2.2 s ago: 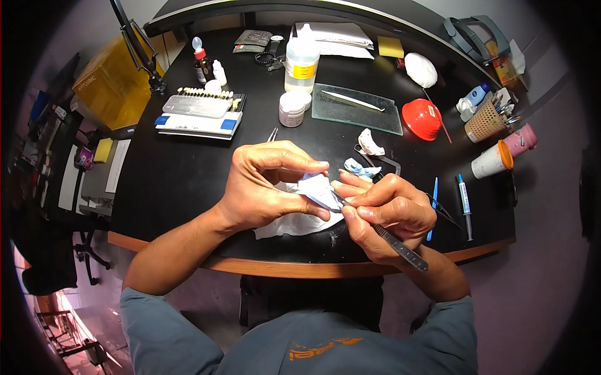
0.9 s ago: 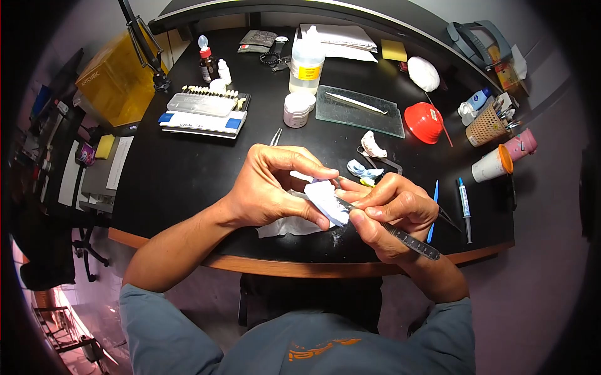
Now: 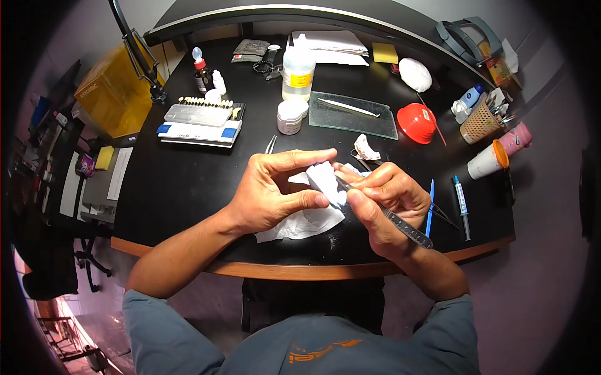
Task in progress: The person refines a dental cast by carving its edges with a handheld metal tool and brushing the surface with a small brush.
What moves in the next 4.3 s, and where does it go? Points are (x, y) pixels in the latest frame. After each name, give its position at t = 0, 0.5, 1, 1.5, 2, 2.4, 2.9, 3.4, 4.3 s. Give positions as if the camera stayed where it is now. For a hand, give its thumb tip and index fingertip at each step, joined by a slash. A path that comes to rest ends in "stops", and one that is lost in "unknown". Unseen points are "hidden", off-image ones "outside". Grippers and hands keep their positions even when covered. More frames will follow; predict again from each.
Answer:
metal scalpel: (385, 213) (379, 212) (380, 211) (381, 213) (382, 213) (384, 215) (383, 217) (382, 220) (378, 225)
left hand: (325, 204)/(334, 155) (336, 213)/(334, 145) (332, 218)/(333, 150) (334, 215)/(335, 153) (332, 217)/(335, 155) (333, 224)/(338, 155) (329, 222)/(337, 156) (329, 224)/(340, 159) (326, 226)/(340, 163)
right hand: (351, 198)/(366, 198) (346, 196)/(359, 196) (347, 197)/(362, 198) (346, 199)/(361, 201) (347, 200)/(363, 200) (352, 205)/(369, 203) (347, 205)/(361, 204) (350, 208)/(364, 205) (346, 211)/(361, 208)

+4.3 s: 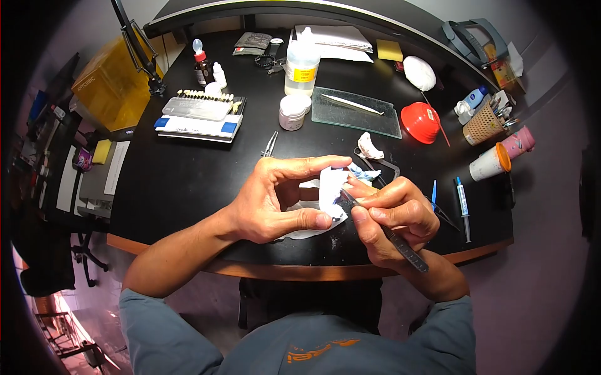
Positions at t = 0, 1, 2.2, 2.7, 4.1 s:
pale blue dental cast on a round base: (332, 192) (331, 190) (330, 186) (332, 189) (300, 169)
metal scalpel: (384, 229) (384, 228) (388, 226) (388, 226) (424, 180)
left hand: (331, 229)/(345, 162) (329, 228)/(343, 161) (326, 225)/(340, 154) (331, 227)/(343, 157) (294, 188)/(311, 147)
right hand: (352, 213)/(368, 212) (352, 211)/(364, 211) (354, 210)/(372, 212) (354, 210)/(369, 212) (409, 172)/(394, 170)

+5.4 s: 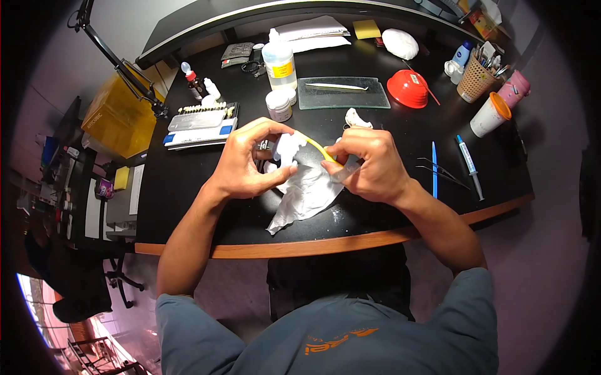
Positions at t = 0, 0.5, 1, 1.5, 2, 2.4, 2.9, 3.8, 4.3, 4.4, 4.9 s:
pale blue dental cast on a round base: (287, 149) (283, 151) (287, 156) (287, 159) (287, 156) (282, 147) (297, 165) (288, 145) stops
metal scalpel: (349, 170) (353, 174) (358, 177) (349, 175) (357, 174) (365, 163) (350, 168) (365, 165) (365, 162) (366, 167) (372, 148)
yellow toothbrush: (330, 157) (338, 161) (337, 165) (336, 164) (345, 160) (357, 150) (347, 158) (356, 144) (372, 152) (372, 161) (378, 158)
left hand: (293, 169)/(292, 135) (284, 169)/(293, 137) (281, 177)/(300, 140) (282, 182)/(299, 141) (284, 178)/(297, 138) (271, 160)/(295, 127) (291, 182)/(310, 146) (291, 164)/(294, 125) (298, 166)/(291, 129) (297, 166)/(291, 126) (300, 169)/(295, 124)
right hand: (329, 164)/(335, 158) (340, 163)/(344, 160) (339, 170)/(337, 164) (336, 168)/(335, 163) (346, 170)/(350, 164) (356, 159)/(357, 152) (355, 167)/(347, 159) (349, 154)/(355, 149) (377, 159)/(377, 153) (379, 164)/(377, 160) (357, 147)/(365, 135)

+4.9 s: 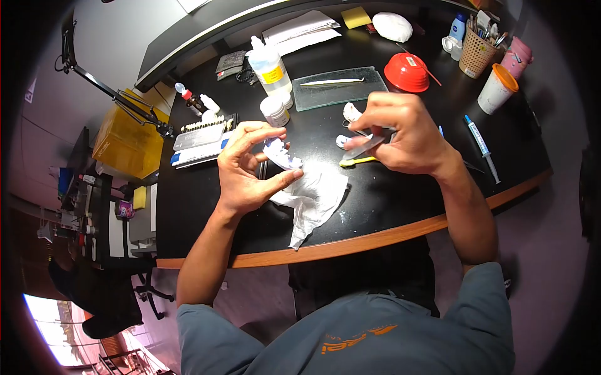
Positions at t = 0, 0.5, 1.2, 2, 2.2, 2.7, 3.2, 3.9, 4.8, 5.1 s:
pale blue dental cast on a round base: (281, 155) (279, 151) (283, 159) (291, 158) (293, 159) (298, 157) (299, 166) (300, 189) stops
metal scalpel: (368, 144) (363, 167) (391, 148) (356, 164) (353, 168) (359, 170) (358, 194) (344, 216) (345, 211) (344, 209)
left hand: (298, 175)/(286, 131) (296, 168)/(283, 129) (302, 181)/(287, 138) (301, 171)/(286, 141) (303, 174)/(286, 146) (302, 176)/(288, 143) (299, 175)/(291, 154) (295, 195)/(295, 181) stops
right hand: (351, 146)/(359, 131) (331, 156)/(355, 155) (406, 136)/(351, 136) (324, 161)/(323, 147) (320, 164)/(321, 152) (320, 168)/(321, 154) (322, 175)/(333, 175) (322, 196)/(332, 198) (323, 197)/(329, 196) (321, 193)/(327, 193)

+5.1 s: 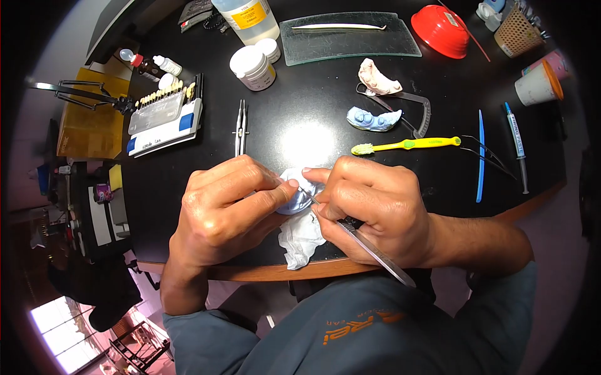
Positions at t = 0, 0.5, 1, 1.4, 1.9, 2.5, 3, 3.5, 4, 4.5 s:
metal scalpel: (361, 239) (357, 240) (361, 239) (359, 238) (359, 238) (357, 227) (362, 226) (359, 234) (363, 241) (361, 232)
left hand: (290, 203)/(290, 187) (283, 206)/(295, 184) (282, 201)/(290, 183) (281, 199)/(290, 183) (282, 197)/(290, 181) (284, 192)/(288, 182) (282, 195)/(286, 180) (280, 189)/(285, 178) (285, 199)/(289, 184) (285, 200)/(292, 187)
right hand: (326, 207)/(336, 214) (329, 212)/(340, 217) (328, 210)/(338, 211) (325, 206)/(339, 215) (326, 204)/(335, 210) (325, 198)/(333, 203) (325, 193)/(333, 203) (320, 201)/(331, 210) (323, 211)/(341, 214) (325, 199)/(334, 207)

